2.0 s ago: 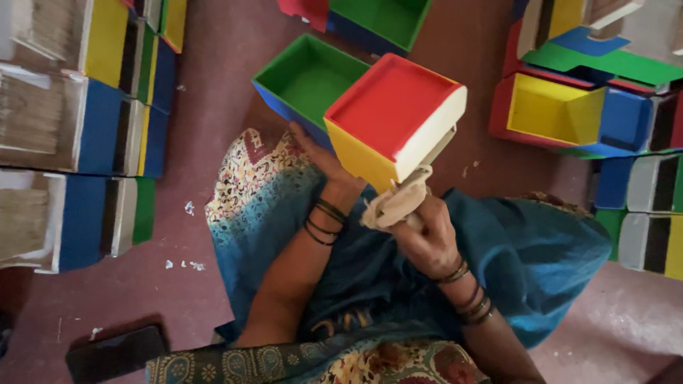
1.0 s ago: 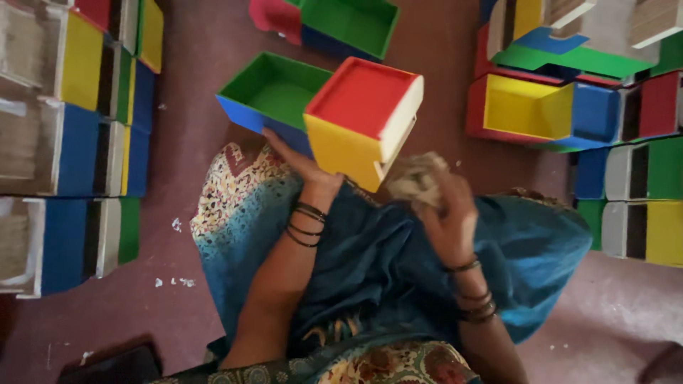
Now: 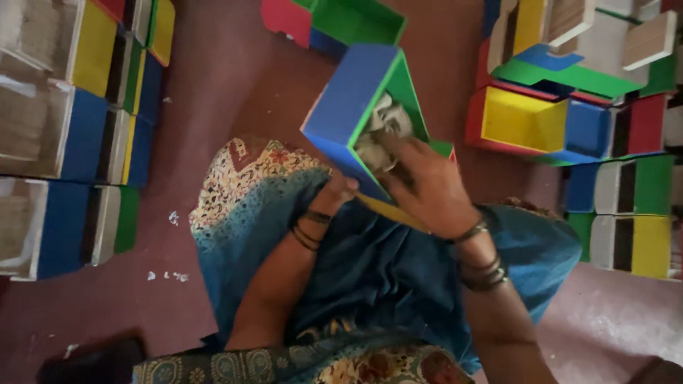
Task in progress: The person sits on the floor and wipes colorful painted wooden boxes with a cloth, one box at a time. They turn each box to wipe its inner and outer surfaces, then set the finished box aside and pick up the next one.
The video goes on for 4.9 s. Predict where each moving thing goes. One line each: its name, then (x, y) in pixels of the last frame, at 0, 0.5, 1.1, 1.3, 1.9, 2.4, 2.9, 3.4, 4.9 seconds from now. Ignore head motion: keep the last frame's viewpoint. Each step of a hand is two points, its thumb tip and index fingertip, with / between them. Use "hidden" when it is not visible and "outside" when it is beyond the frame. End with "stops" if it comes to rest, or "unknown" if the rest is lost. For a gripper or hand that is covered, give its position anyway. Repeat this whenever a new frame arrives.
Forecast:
wooden truck-shaped box with red-topped yellow cab: (374, 139) (379, 142) (372, 140) (373, 139) (357, 135) (338, 128) (333, 122) (333, 123) (319, 116)
beige wiping cloth: (382, 133) (396, 120) (396, 134) (385, 160) (433, 150) (465, 145) (396, 169) (415, 159) (362, 192)
left hand: (360, 179)/(368, 154) (369, 169)/(378, 146) (366, 183)/(369, 142) (366, 189)/(369, 145) (351, 162)/(354, 139) (317, 153)/(329, 124) (271, 147)/(307, 113) (271, 141)/(306, 113) (254, 133)/(283, 108)
right hand: (387, 176)/(380, 136) (387, 140)/(390, 111) (388, 150)/(389, 106) (377, 169)/(372, 143) (438, 180)/(439, 151) (478, 169)/(490, 134) (409, 203)/(404, 179) (414, 191)/(417, 170) (365, 218)/(350, 207)

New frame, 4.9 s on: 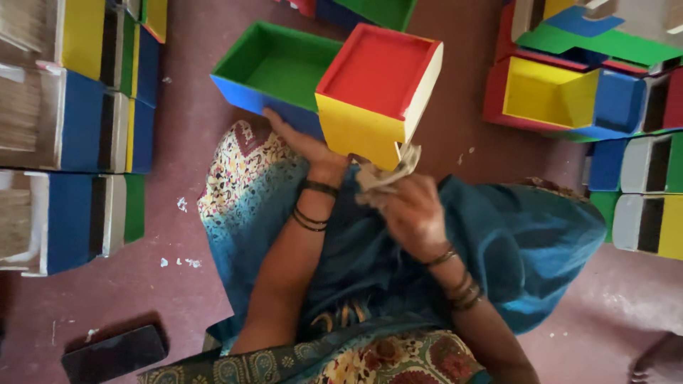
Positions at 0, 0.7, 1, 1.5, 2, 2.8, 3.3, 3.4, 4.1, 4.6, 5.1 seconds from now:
wooden truck-shaped box with red-topped yellow cab: (336, 94) (346, 99) (360, 110) (367, 123) (363, 131) (351, 105) (355, 106) (351, 105) (354, 101) (380, 123) (366, 114)
beige wiping cloth: (386, 176) (481, 111) (455, 82) (496, 113) (444, 114) (431, 130) (549, 164) (529, 132) (466, 160) (445, 131) (396, 121)
left hand: (268, 115)/(298, 87) (277, 113)/(323, 75) (322, 113)/(367, 96) (339, 104)/(397, 83) (323, 119)/(385, 91) (290, 124)/(339, 94) (289, 121)/(336, 92) (291, 122)/(338, 93) (305, 133)/(337, 96) (373, 185)/(380, 131) (357, 167)/(369, 122)
right hand: (390, 203)/(375, 192) (482, 138)/(481, 124) (497, 131)/(474, 107) (501, 127)/(497, 107) (458, 165)/(451, 142) (440, 159)/(455, 123) (559, 168)/(564, 149) (527, 159)/(527, 141) (489, 177)/(492, 135) (411, 158)/(416, 123) (409, 156)/(415, 126)

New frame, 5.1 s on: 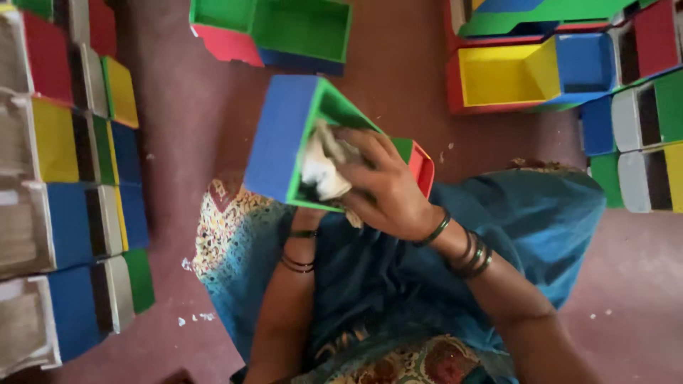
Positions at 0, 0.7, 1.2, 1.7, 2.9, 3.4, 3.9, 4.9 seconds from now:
wooden truck-shaped box with red-topped yellow cab: (326, 147) (336, 154) (348, 149) (332, 133) (311, 132) (320, 141) (305, 139) (502, 41)
beige wiping cloth: (326, 165) (352, 165) (379, 147) (404, 180) (399, 200) (393, 164) (482, 115) (482, 156)
left hand: (328, 200)/(334, 153) (328, 194)/(337, 150) (351, 208)/(349, 155) (349, 181)/(340, 149) (265, 173)/(300, 136) (272, 183)/(314, 141) (249, 176)/(278, 123) (537, 126)/(513, 81)
right hand: (350, 193)/(341, 167) (360, 183)/(353, 156) (382, 175)/(369, 152) (408, 189)/(398, 160) (411, 240)/(398, 218) (398, 195)/(394, 187) (516, 128)/(514, 113) (517, 159)/(603, 97)

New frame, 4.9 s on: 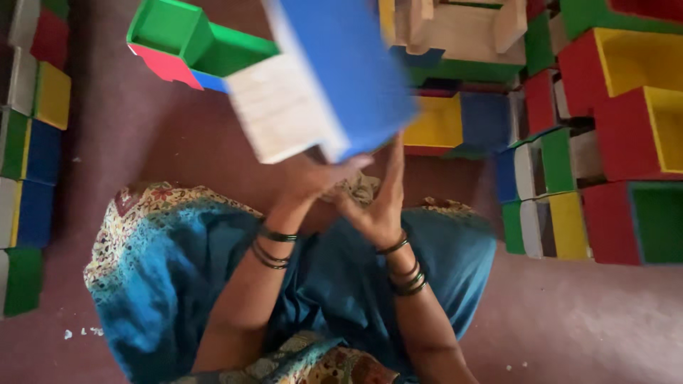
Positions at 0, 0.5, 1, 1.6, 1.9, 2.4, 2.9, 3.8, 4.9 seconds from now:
wooden truck-shaped box with red-topped yellow cab: (326, 80) (460, 113) (448, 117) (471, 108) (463, 99) (453, 107) (454, 106) (461, 101) (461, 101)
beige wiping cloth: (357, 190) (357, 190) (357, 190) (357, 190) (357, 190) (357, 190) (357, 190) (357, 190) (298, 156)
left hand: (359, 158)/(339, 116) (476, 175)/(485, 77) (477, 187)/(505, 84) (415, 169)/(392, 72) (410, 150)/(396, 58) (412, 143)/(398, 61) (418, 145)/(399, 61) (276, 114)/(269, 103) (200, 70)/(215, 73)
right hand: (342, 187)/(402, 136) (407, 176)/(428, 143) (437, 160)/(422, 133) (483, 140)/(445, 123) (470, 126)/(434, 114) (460, 129)/(428, 120) (464, 128)/(432, 118) (422, 159)/(419, 147) (317, 168)/(313, 150)

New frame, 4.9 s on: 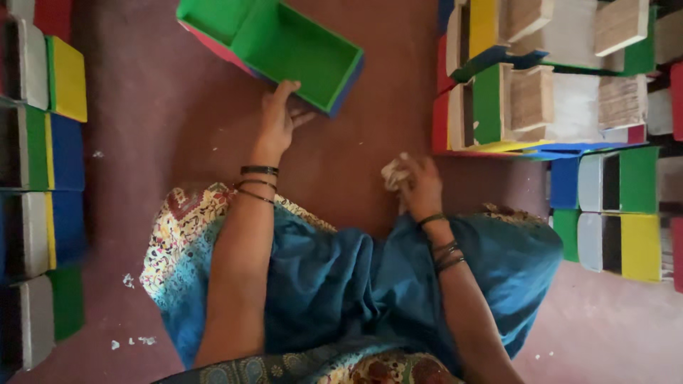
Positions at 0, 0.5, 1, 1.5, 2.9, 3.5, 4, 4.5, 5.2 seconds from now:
wooden truck-shaped box with green-topped red cab: (272, 48) (365, 112) (368, 156) (364, 165) (355, 161) (355, 160) (359, 162) (369, 153) (374, 151)
beige wiping cloth: (398, 176) (421, 177) (451, 176) (357, 102) (367, 169) (365, 161) (366, 197) (359, 187) (364, 160)
left hand: (297, 74)/(300, 72) (369, 154)/(371, 149) (361, 197)/(354, 168) (356, 200)/(353, 165) (338, 168)/(331, 151) (337, 163)/(318, 143) (351, 168)/(322, 142) (331, 153)/(344, 146) (346, 170)/(332, 152)
right hand: (403, 181)/(402, 163) (426, 172)/(433, 158) (461, 182)/(470, 155) (349, 127)/(348, 102) (347, 193)/(341, 176) (342, 177)/(345, 150) (353, 214)/(356, 201) (354, 198)/(359, 173) (356, 182)/(352, 159)

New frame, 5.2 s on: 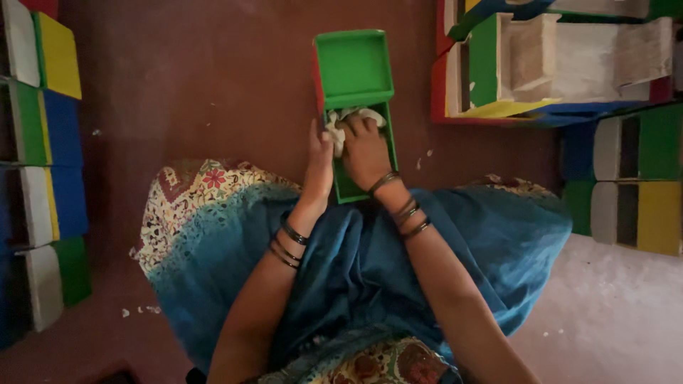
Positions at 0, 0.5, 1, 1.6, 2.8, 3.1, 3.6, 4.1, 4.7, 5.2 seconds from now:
wooden truck-shaped box with green-topped red cab: (355, 112) (353, 115) (355, 116) (311, 118) (329, 148) (334, 160) (343, 157) (353, 170) (313, 120) (274, 120)
beige wiping cloth: (350, 125) (368, 116) (387, 139) (368, 178) (343, 86) (289, 98) (367, 109) (374, 21) (309, 206) (335, 285)
left hand: (329, 134)/(318, 117) (334, 138)/(314, 115) (333, 134)/(307, 113) (296, 131)/(296, 128) (310, 155)/(315, 132) (314, 167)/(320, 142) (324, 167)/(330, 147) (333, 173)/(340, 152) (310, 164)/(314, 139) (278, 147)/(297, 137)
right hand: (343, 148)/(337, 124) (390, 131)/(381, 111) (398, 166)/(399, 149) (365, 200)/(368, 192) (355, 125)/(347, 113) (276, 161)/(233, 133) (338, 160)/(336, 134) (392, 57)/outside (298, 267)/(286, 249) (334, 301)/(331, 276)

